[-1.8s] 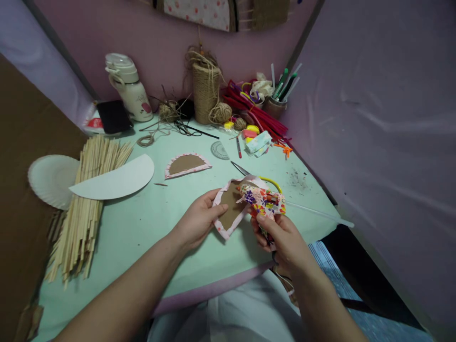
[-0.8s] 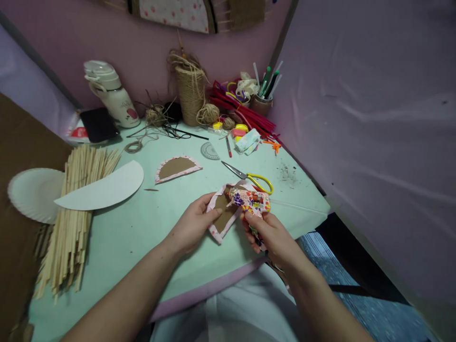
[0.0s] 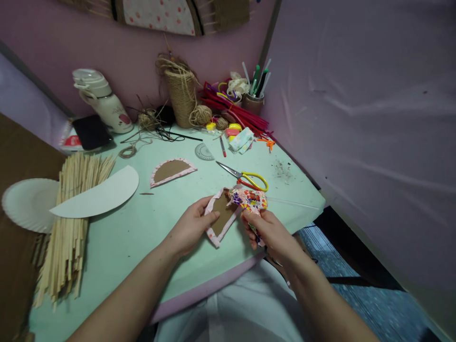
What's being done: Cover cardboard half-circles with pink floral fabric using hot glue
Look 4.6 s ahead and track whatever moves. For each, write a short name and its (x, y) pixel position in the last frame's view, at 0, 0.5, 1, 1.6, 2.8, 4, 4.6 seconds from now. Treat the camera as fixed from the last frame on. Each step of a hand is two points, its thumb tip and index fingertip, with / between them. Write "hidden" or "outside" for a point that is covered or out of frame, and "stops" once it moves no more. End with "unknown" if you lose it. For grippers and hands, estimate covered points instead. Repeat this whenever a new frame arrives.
cardboard half-circle with pink floral fabric edge: (223, 215) (223, 213) (223, 211) (223, 209) (223, 206) stops
colorful patterned hot glue gun: (251, 201) (253, 200) (255, 200) (258, 200) (262, 201) stops
left hand: (224, 212)/(225, 196) (223, 212)/(225, 198) (222, 212)/(224, 201) (220, 211)/(223, 198) (217, 209)/(219, 196) (216, 206)/(216, 191) (216, 206)/(216, 192)
right hand: (242, 210)/(245, 227) (243, 208)/(249, 226) (245, 209)/(252, 226) (249, 208)/(254, 224) (252, 209)/(261, 230) stops

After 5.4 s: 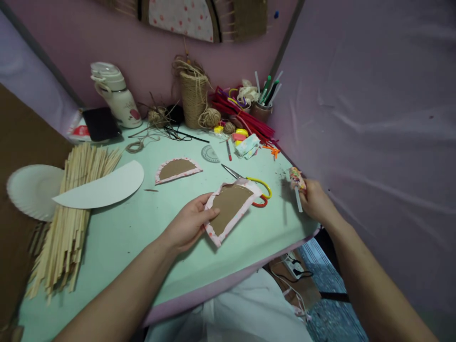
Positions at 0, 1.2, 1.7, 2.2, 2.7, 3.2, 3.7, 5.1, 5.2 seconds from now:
cardboard half-circle with pink floral fabric edge: (231, 207) (247, 231) (252, 240) (251, 244) (244, 241) (252, 238) (241, 233) (238, 220) (236, 217)
left hand: (225, 209)/(228, 194) (232, 234)/(245, 226) (233, 243)/(244, 238) (234, 241)/(246, 236) (233, 237)/(243, 230) (236, 233)/(243, 222) (236, 227)/(239, 216) (232, 218)/(233, 206) (230, 215)/(232, 203)

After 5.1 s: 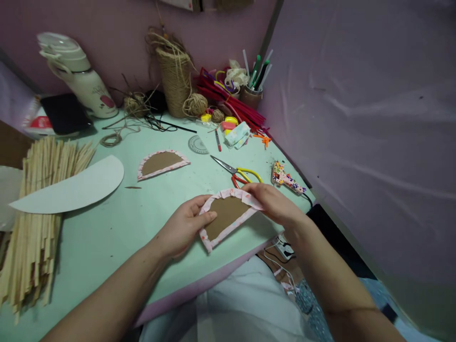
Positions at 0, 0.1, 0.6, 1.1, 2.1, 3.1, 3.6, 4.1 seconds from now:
cardboard half-circle with pink floral fabric edge: (227, 215) (225, 212) (221, 208) (194, 184) (197, 194) (196, 195) (198, 196) (205, 201)
left hand: (220, 213)/(222, 199) (218, 210)/(221, 197) (215, 205)/(218, 193) (190, 184)/(188, 170) (189, 170)/(191, 166) (194, 176)/(198, 175) (193, 179)/(197, 175) (202, 184)/(204, 185)
right hand: (247, 185)/(241, 199) (257, 175)/(243, 196) (246, 180)/(247, 197) (209, 156)/(215, 170) (197, 180)/(193, 180) (202, 170)/(199, 164) (198, 175)/(196, 179) (201, 170)/(201, 177)

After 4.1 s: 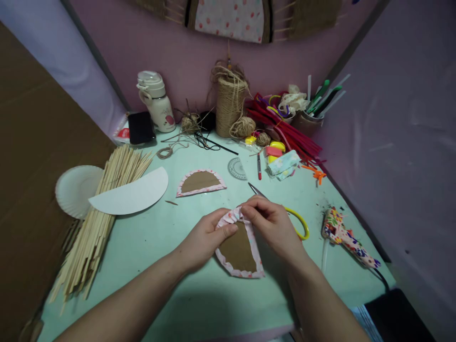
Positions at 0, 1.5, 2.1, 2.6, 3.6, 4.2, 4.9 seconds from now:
cardboard half-circle with pink floral fabric edge: (239, 245) (197, 189) (193, 192) (192, 196) (191, 201) (189, 202) (195, 204)
scissors with red and yellow handles: (279, 210) (274, 208) (276, 216) (273, 230) (267, 230) (266, 232) (260, 222)
left hand: (239, 224)/(240, 222) (204, 194)/(213, 191) (205, 196)/(206, 185) (201, 197)/(204, 184) (203, 204)/(203, 187) (200, 203)/(201, 190) (208, 206)/(207, 195)
right hand: (241, 206)/(239, 213) (285, 228)/(287, 225) (285, 236)/(286, 228) (265, 251)/(279, 230) (264, 247)/(277, 231) (262, 250)/(275, 234) (258, 239)/(266, 225)

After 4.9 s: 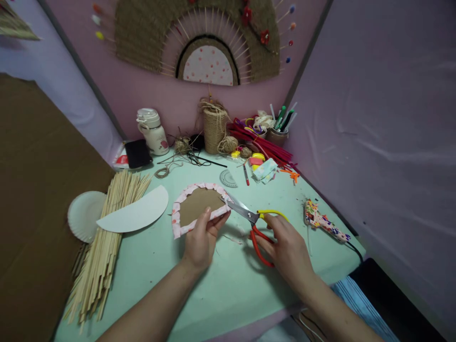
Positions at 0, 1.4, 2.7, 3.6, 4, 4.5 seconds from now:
cardboard half-circle with pink floral fabric edge: (199, 207) (208, 208) (223, 212) (217, 206) stops
scissors with red and yellow handles: (254, 218) (260, 229) (269, 219) (261, 211) stops
left hand: (211, 206)/(208, 199) (218, 210)/(219, 204) (231, 218)/(234, 215) (220, 210)/(223, 203) (225, 213)/(223, 204) (221, 210)/(220, 197)
right hand: (254, 232)/(259, 219) (263, 240)/(273, 247) (266, 233)/(275, 219) (260, 215)/(257, 218) (242, 210)/(245, 226) (239, 207)/(240, 225)

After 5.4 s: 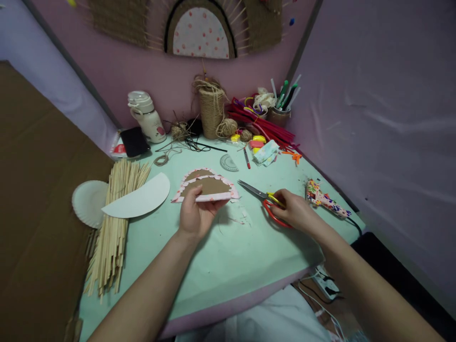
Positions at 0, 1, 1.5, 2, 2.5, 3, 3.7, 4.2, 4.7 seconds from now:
scissors with red and yellow handles: (265, 198) (268, 213) (269, 216) (270, 219) (272, 218) (278, 216) (255, 213) (256, 216) (265, 211)
left hand: (204, 184)/(210, 176) (209, 185)/(214, 181) (211, 189)/(214, 182) (212, 190)/(215, 182) (212, 189)/(215, 183) (211, 189)/(207, 180) (214, 198)/(204, 196) unknown
right hand: (271, 206)/(274, 201) (273, 227)/(275, 216) (275, 230)/(277, 218) (277, 234)/(278, 226) (278, 231)/(282, 224) (272, 232)/(284, 218) (256, 225)/(261, 215) (260, 229)/(263, 229) (263, 224)/(271, 222)

